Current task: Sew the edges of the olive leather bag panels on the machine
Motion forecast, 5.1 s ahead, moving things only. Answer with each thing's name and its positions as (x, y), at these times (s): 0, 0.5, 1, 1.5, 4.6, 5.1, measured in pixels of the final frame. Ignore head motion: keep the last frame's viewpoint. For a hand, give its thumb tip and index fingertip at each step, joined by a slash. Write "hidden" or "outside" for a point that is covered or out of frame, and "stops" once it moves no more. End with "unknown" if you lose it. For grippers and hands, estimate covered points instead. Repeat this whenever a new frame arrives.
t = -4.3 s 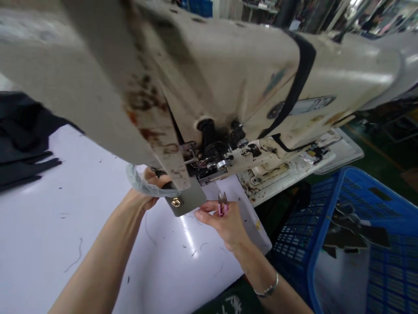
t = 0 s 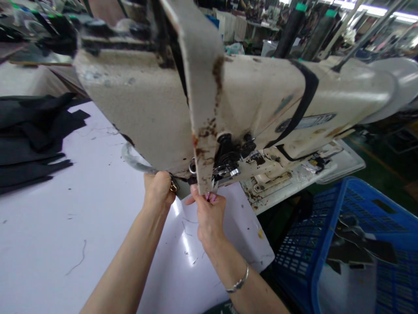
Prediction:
olive leather panel with wrapped handle: (180, 187) (178, 189) (159, 197) (170, 211) (147, 211) (143, 233)
right hand: (192, 184)/(186, 201) (193, 184)/(187, 202) (196, 190)/(194, 199) (197, 194)/(200, 207) (194, 183)/(185, 192) (193, 183)/(185, 193)

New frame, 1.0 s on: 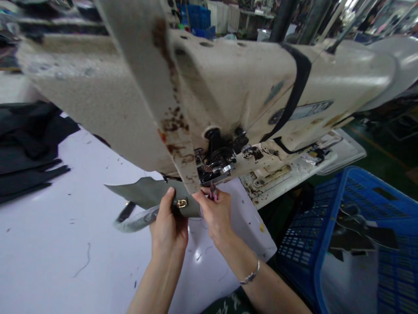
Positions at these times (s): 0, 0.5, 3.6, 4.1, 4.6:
olive leather panel with wrapped handle: (157, 197) (169, 211) (145, 212) (143, 234) (205, 233)
left hand: (175, 188)/(172, 187) (175, 233)/(176, 230) unknown
right hand: (193, 189)/(193, 198) (195, 192)/(199, 205) (191, 181)/(184, 191) (191, 181)/(184, 192) (197, 185)/(202, 197)

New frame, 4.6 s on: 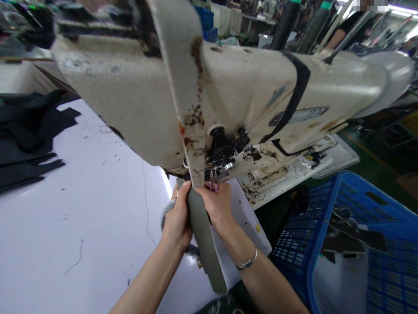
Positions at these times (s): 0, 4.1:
pink thread snips: (214, 184) (276, 252)
olive leather panel with wrapped handle: (202, 231) (163, 174)
left hand: (190, 183)/(194, 183) (217, 281)/(206, 245)
right hand: (196, 183)/(201, 195) (250, 286)/(252, 272)

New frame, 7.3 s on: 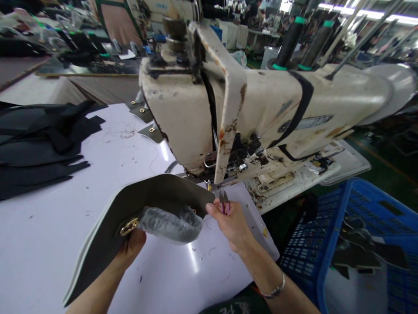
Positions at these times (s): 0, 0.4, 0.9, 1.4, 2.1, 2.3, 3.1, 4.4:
pink thread snips: (224, 204) (221, 198) (221, 195) (218, 195) (219, 200) (218, 196) (217, 195) (214, 193)
olive leather panel with wrapped handle: (144, 214) (148, 177) (164, 168) (161, 162) (168, 173) (167, 171) (166, 168) (160, 167)
right hand: (207, 205)/(216, 215) (204, 192)/(203, 209) (203, 188)/(200, 205) (201, 187)/(197, 201) (204, 190)/(192, 204) (204, 187)/(193, 201) (204, 186)/(194, 200) (201, 182)/(198, 197)

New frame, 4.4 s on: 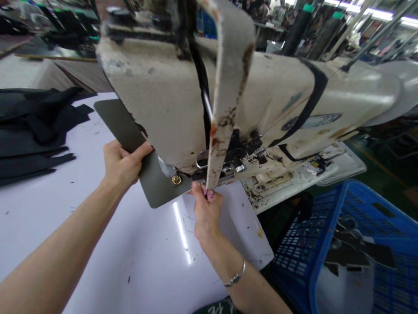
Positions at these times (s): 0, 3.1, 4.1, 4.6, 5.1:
pink thread snips: (208, 193) (221, 195) (173, 198) (170, 181) (232, 196)
olive leather panel with wrapped handle: hidden (145, 180) (150, 177) (155, 177) (128, 67)
olive leather panel with wrapped handle: (150, 164) (146, 225) (154, 221) (154, 221) (176, 207)
right hand: (195, 181)/(191, 197) (204, 188)/(212, 204) (173, 178)/(161, 187) (169, 171)/(165, 183) (216, 191)/(215, 190)

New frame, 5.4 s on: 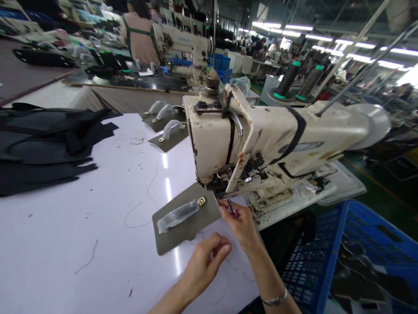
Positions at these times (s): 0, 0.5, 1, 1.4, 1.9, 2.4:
left hand: (229, 246)/(231, 251) (207, 222)/(209, 234) (210, 218)/(215, 231) (211, 217)/(214, 231) (212, 213)/(216, 220) (217, 223)/(220, 244)
right hand: (220, 207)/(215, 205) (212, 211)/(210, 218) (220, 219)/(215, 213) (218, 220)/(216, 216) (216, 210)/(219, 220) (217, 210)/(218, 223)

